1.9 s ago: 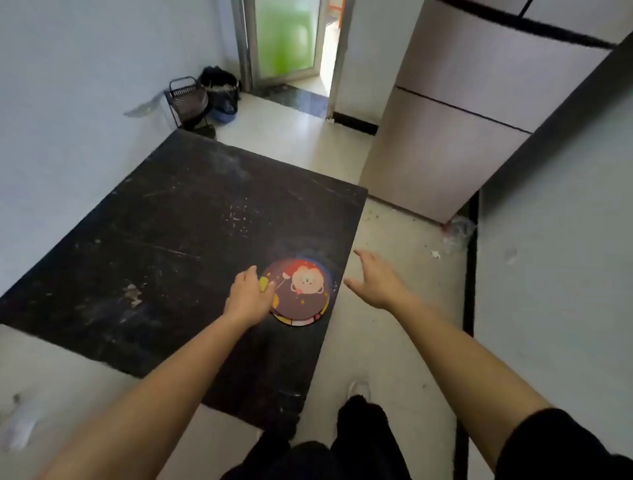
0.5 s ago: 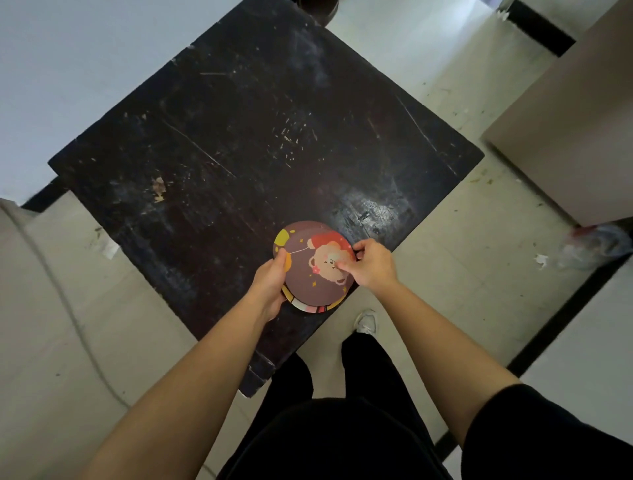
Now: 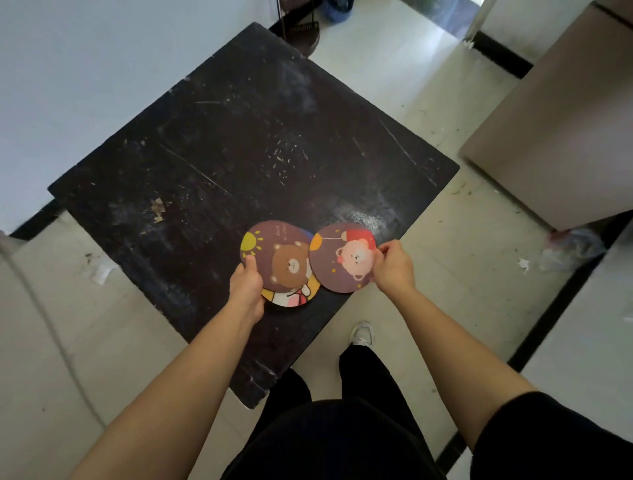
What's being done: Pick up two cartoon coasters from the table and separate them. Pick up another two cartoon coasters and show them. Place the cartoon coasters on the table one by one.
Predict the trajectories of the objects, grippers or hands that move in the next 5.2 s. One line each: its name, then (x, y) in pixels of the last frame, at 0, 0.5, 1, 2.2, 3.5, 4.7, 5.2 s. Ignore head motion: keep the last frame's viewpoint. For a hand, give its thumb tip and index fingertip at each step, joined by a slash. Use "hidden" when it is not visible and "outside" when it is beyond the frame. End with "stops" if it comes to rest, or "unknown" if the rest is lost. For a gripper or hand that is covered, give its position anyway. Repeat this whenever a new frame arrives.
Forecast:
purple pink-bear coaster: (342, 257) (324, 259) (328, 259) stops
brown bear coaster with sun: (277, 257) (228, 225) (231, 232) (514, 149) outside (335, 107) (335, 107)
yellow rabbit coaster: (293, 296) (249, 272) (252, 281) (502, 210) (356, 76) (326, 144) (325, 139)
blue shiba dog coaster: hidden hidden hidden hidden (331, 33) hidden (298, 114)
left hand: (251, 256)/(258, 257) (193, 225)/(202, 223) (201, 233)/(213, 227) (459, 131)/(501, 151) (350, 63)/(341, 84) (336, 145)/(333, 158) (323, 137)/(321, 153)
right hand: (376, 252)/(376, 253) (350, 270)/(357, 266) (324, 295)/(340, 266) (557, 144)/(553, 140) outside (334, 69)/(323, 78) (331, 72)/(320, 80)

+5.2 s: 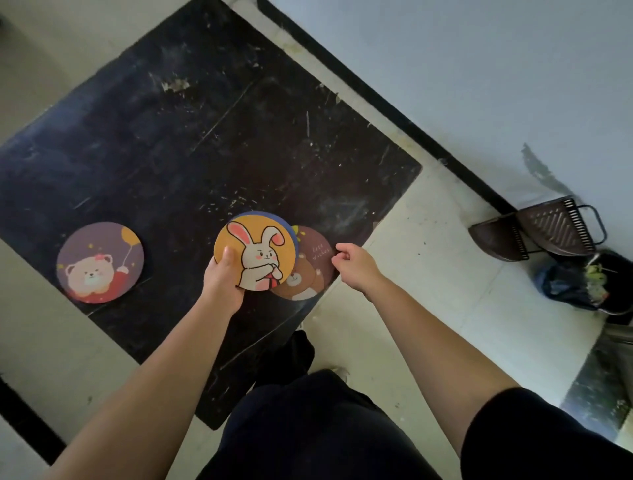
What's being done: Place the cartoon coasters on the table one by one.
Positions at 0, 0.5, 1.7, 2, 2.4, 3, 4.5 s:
yellow rabbit coaster: (255, 253) (323, 209) (304, 129) (250, 147) (257, 147) stops
blue shiba dog coaster: (275, 218) (373, 188) (392, 46) (341, 53) (313, 86) (308, 100) (296, 93)
left hand: (231, 247)/(231, 247) (301, 181)/(310, 184) (314, 122)/(301, 131) (285, 139)/(279, 151) (317, 123)/(309, 126) (321, 137)/(317, 144) (304, 141)/(298, 139)
right hand: (334, 256)/(336, 245) (380, 195)/(370, 192) (416, 27)/(404, 31) (357, 25)/(347, 32) (304, 62)/(305, 76) (293, 80)/(279, 86) (262, 73)/(247, 83)

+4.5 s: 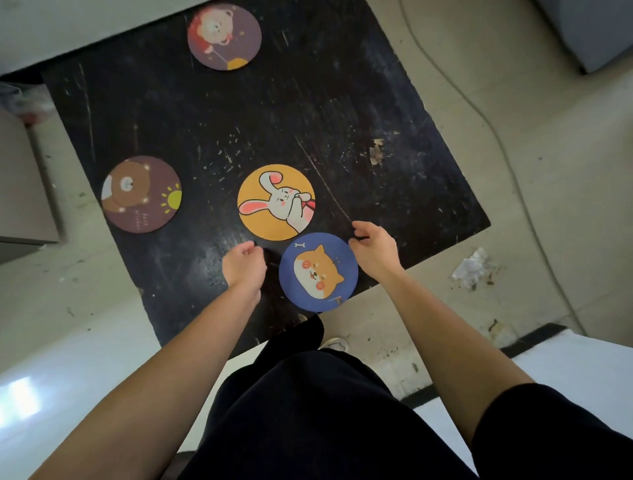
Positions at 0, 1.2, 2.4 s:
yellow rabbit coaster: (276, 202) (412, 104) (378, 97)
left hand: (257, 251)/(263, 246) (392, 127)/(382, 125) (391, 127)/(383, 130)
right hand: (354, 238)/(355, 221) (453, 90)/(447, 84) (383, 58)/(373, 61)

